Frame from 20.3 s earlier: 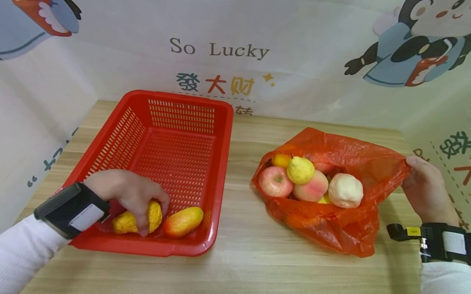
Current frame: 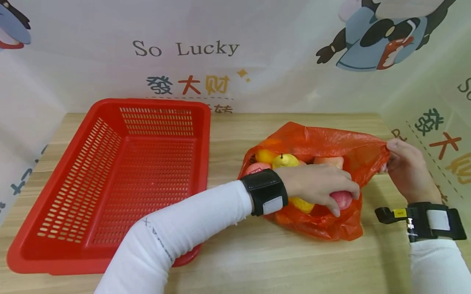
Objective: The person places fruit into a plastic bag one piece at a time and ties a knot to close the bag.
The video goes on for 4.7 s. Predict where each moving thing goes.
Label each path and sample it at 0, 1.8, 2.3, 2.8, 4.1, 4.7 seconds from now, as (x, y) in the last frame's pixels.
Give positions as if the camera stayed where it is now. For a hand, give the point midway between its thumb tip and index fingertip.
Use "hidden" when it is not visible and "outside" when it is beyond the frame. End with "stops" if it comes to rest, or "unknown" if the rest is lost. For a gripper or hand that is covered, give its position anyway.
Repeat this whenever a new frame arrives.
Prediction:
red plastic bag: (316, 180) hidden (311, 182) (309, 183) (303, 178) (303, 180)
left hand: (334, 204) (260, 148) (263, 154) (274, 142) (262, 127) (260, 129)

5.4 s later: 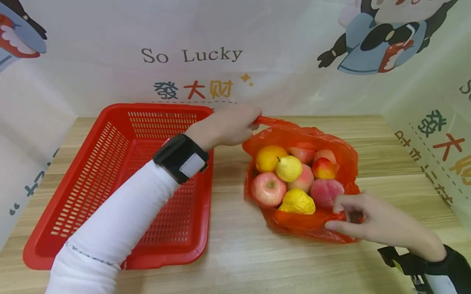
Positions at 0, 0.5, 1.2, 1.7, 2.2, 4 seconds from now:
red plastic bag: (303, 180) (296, 178) (294, 178) (302, 186) (297, 179) (294, 204)
left hand: (248, 130) (223, 149) (213, 209) (222, 208) (191, 109) (262, 194)
right hand: (321, 218) (341, 191) (347, 201) (374, 162) (388, 85) (313, 171)

